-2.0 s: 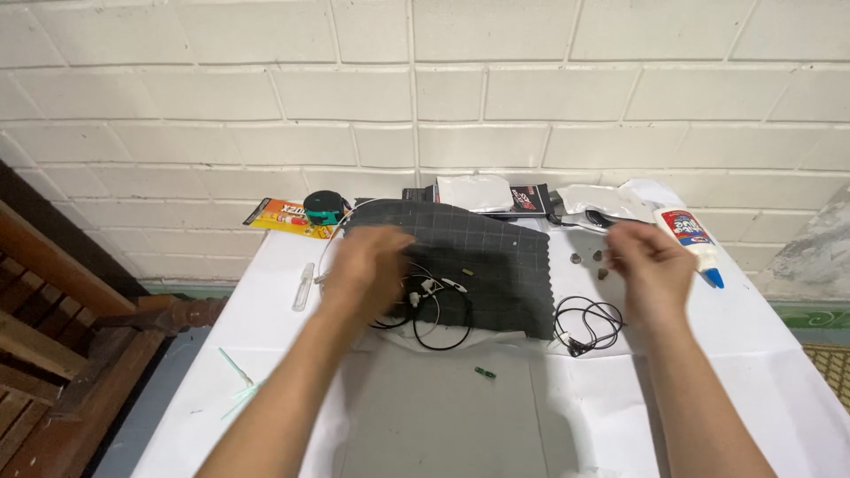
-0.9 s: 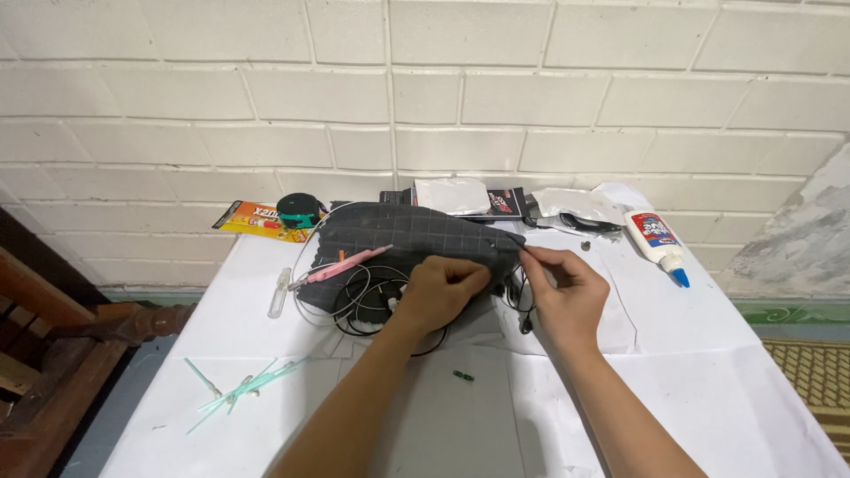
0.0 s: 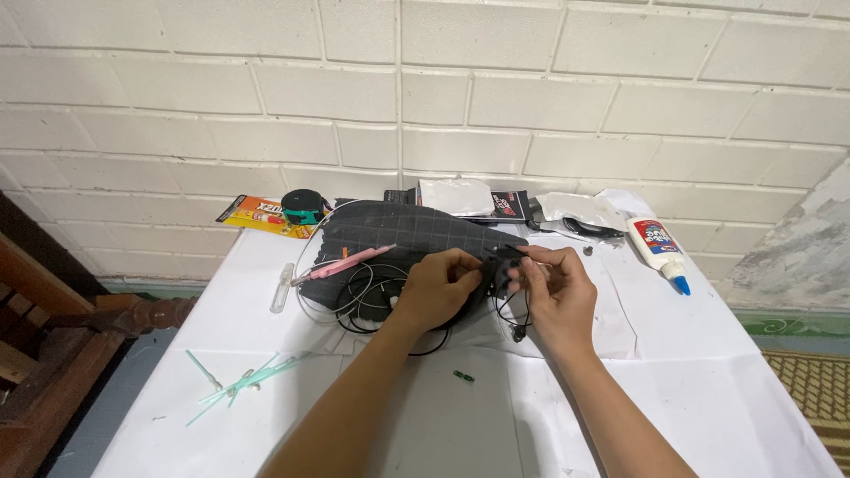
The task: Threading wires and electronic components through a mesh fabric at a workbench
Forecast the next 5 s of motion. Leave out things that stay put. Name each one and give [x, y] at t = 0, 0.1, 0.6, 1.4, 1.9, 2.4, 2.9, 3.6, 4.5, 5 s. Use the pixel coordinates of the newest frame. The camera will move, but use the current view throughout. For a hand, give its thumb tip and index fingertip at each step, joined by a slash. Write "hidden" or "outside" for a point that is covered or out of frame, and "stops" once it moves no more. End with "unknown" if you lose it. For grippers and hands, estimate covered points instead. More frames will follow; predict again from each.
left hand: [479, 272]/[481, 268] [480, 277]/[484, 270] [479, 272]/[485, 269] [476, 266]/[470, 252] [475, 264]/[473, 254] [457, 249]/[450, 235] [476, 266]/[486, 261] [480, 276]/[487, 267] [477, 254]/[475, 249] [474, 254]/[478, 262]
right hand: [528, 260]/[530, 258] [524, 262]/[527, 259] [520, 268]/[518, 260] [482, 286]/[475, 290] [484, 291]/[492, 274] [485, 281]/[490, 256] [494, 273]/[489, 257] [497, 264]/[500, 268] [489, 273]/[489, 271] [486, 276]/[483, 277]

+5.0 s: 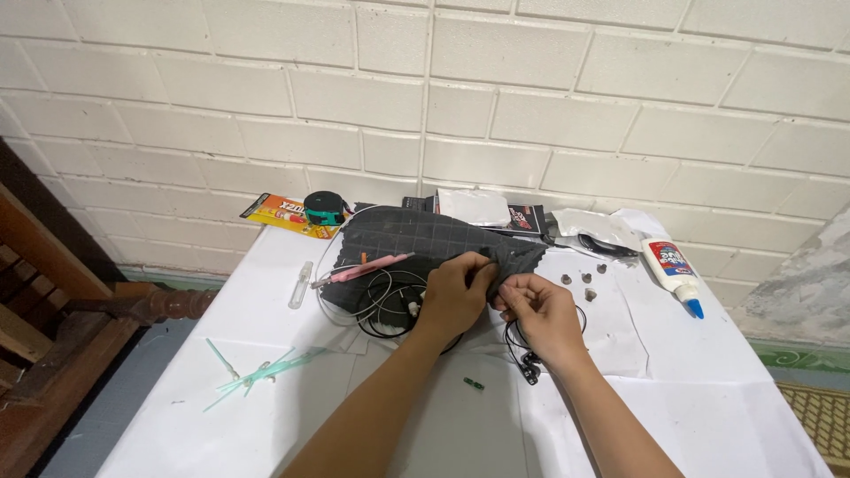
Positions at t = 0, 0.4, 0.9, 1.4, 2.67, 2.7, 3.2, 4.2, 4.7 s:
left hand: [492, 265]/[496, 274] [477, 253]/[481, 254] [500, 272]/[500, 274] [505, 284]/[498, 282] [499, 282]/[499, 280] [497, 281]/[498, 279] [504, 278]/[498, 281] [495, 266]/[501, 270] [489, 263]/[496, 274]
right hand: [503, 288]/[499, 288] [515, 277]/[507, 283] [515, 289]/[511, 286] [526, 277]/[510, 269] [518, 285]/[528, 270] [517, 285]/[527, 270] [521, 283]/[533, 272] [519, 277]/[522, 270] [511, 282]/[514, 276]

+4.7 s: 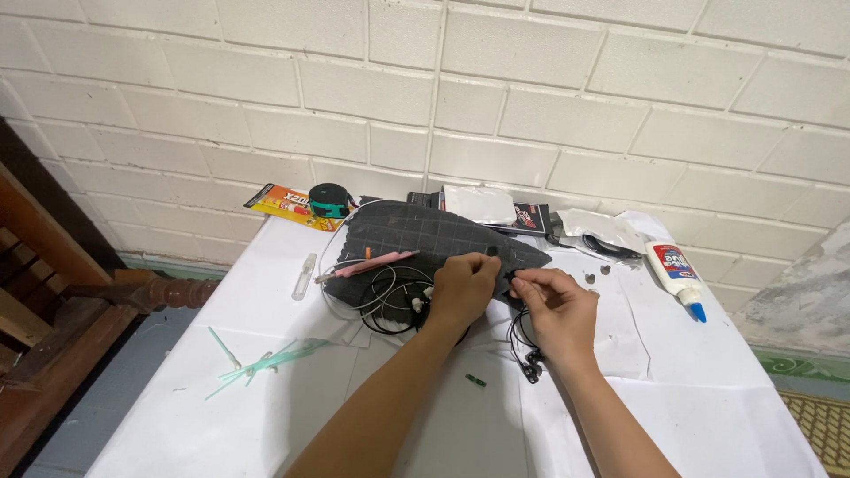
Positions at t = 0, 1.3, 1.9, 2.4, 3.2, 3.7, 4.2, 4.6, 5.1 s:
dark gray checked cloth: [432, 254] [440, 263] [475, 270] stops
small black plastic casing: [511, 276] hidden [597, 236] [546, 243] [530, 247] [517, 262] hidden hidden hidden
left hand: [495, 260]/[501, 272] [501, 261]/[496, 281] [518, 388]/[508, 385] unknown
right hand: [517, 280]/[520, 274] [513, 285]/[518, 266] [592, 249]/[599, 230] [551, 254]/[552, 243] [537, 258]/[536, 247] [515, 273]/[510, 253] [461, 281]/[459, 269] [467, 279]/[464, 275] [512, 246]/[524, 219]

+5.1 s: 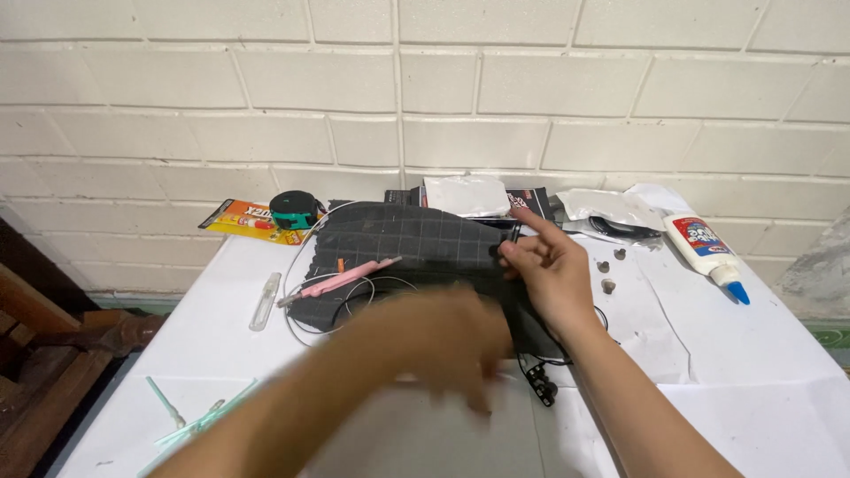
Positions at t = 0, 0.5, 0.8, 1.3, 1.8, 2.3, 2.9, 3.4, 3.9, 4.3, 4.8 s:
dark gray checked cloth: [422, 263] [429, 274] [411, 269] [400, 269] stops
small black plastic casing: [514, 232] [558, 221] [549, 226] [513, 254] hidden hidden hidden hidden hidden hidden hidden
left hand: [480, 412]/[481, 390] [534, 358]/[529, 335] [502, 299]/[503, 293] [472, 262]/[475, 266] [493, 288]/[493, 284] [490, 281]/[489, 287] [500, 287]/[488, 273] [492, 282]/[491, 275] [490, 271]/[485, 289] [479, 262]/[478, 273] [473, 268]/[491, 254]
right hand: [505, 246]/[516, 212] [550, 224]/[559, 209] [551, 224]/[557, 209] [516, 263]/[518, 241] [502, 276]/[504, 254] [502, 272]/[500, 252] [503, 279]/[505, 259] [504, 276]/[506, 260] [505, 269]/[506, 257] [499, 277]/[501, 266] [495, 270]/[488, 266]

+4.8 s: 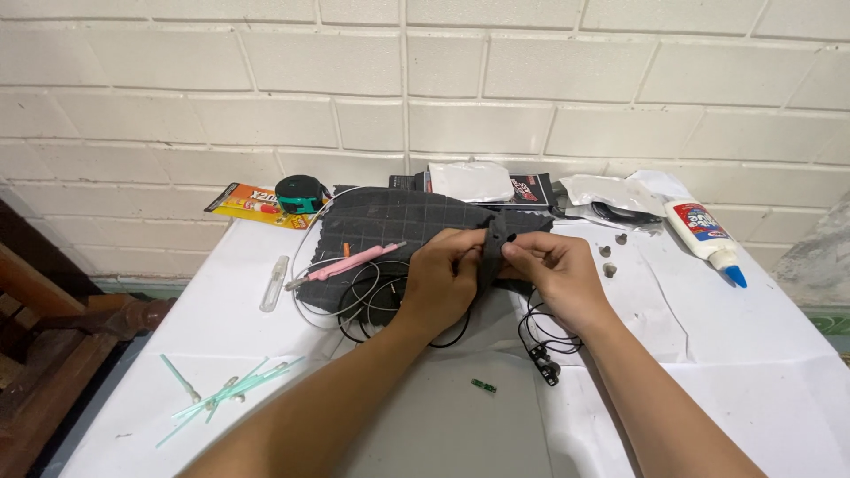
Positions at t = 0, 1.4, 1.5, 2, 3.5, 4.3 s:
dark gray checked cloth: [409, 244] [416, 247] [419, 245] [444, 255] stops
small black plastic casing: hidden hidden [616, 196] [561, 200] [582, 240] [582, 240]
tangled black and white earphones: [371, 299] [371, 299] [371, 299] [371, 299] [402, 311] [405, 308]
left hand: [479, 247]/[497, 233] [498, 256]/[495, 254] [501, 263]/[503, 259] [378, 250]/[363, 244] [422, 313]/[418, 264] [436, 284]/[430, 271]
right hand: [500, 249]/[494, 245] [597, 205]/[586, 208] [631, 197]/[622, 199] [564, 209]/[571, 201] [491, 286]/[492, 258] [486, 257]/[482, 251]

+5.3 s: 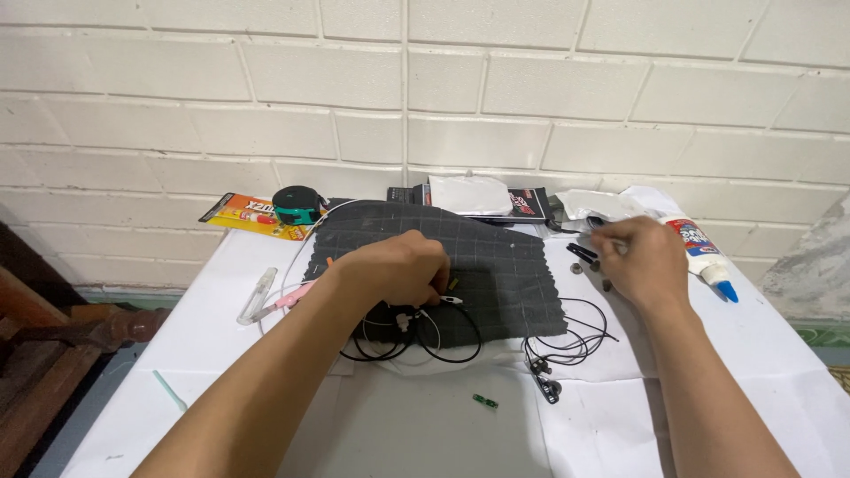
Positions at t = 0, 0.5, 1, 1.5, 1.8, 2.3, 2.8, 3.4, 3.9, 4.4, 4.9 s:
dark gray checked cloth: [452, 272] [452, 272] [452, 272] [452, 272] [452, 272] [410, 263] [404, 259] [408, 257] [404, 259] [444, 276] [444, 276]
small white plastic casing: [452, 300] [452, 300] [447, 297] [530, 267] [556, 249] [530, 228] hidden hidden hidden [517, 250] [508, 260]
tangled black and white earphones: [402, 323] [401, 326] [403, 325] [403, 324] [381, 321] [381, 321] [381, 321] [381, 321] [381, 321] [409, 327] [387, 301]
left hand: [432, 303]/[432, 295] [431, 297]/[426, 288] [432, 300]/[428, 283] [429, 302]/[432, 285] [510, 327]/[497, 303] [485, 256]/[489, 258] [499, 263]/[494, 246] [492, 267]/[497, 253] [478, 246]/[485, 239] [427, 323]/[415, 301] [374, 260]/[391, 254]
right hand: [600, 244]/[596, 233] [467, 300]/[455, 294] [467, 303]/[460, 296] [536, 276]/[536, 278] [561, 239]/[560, 235] [527, 241]/[539, 231] [503, 276]/[499, 263] [504, 276]/[512, 245] [546, 242]/[554, 220] [525, 251]/[522, 241] [516, 262]/[511, 255]

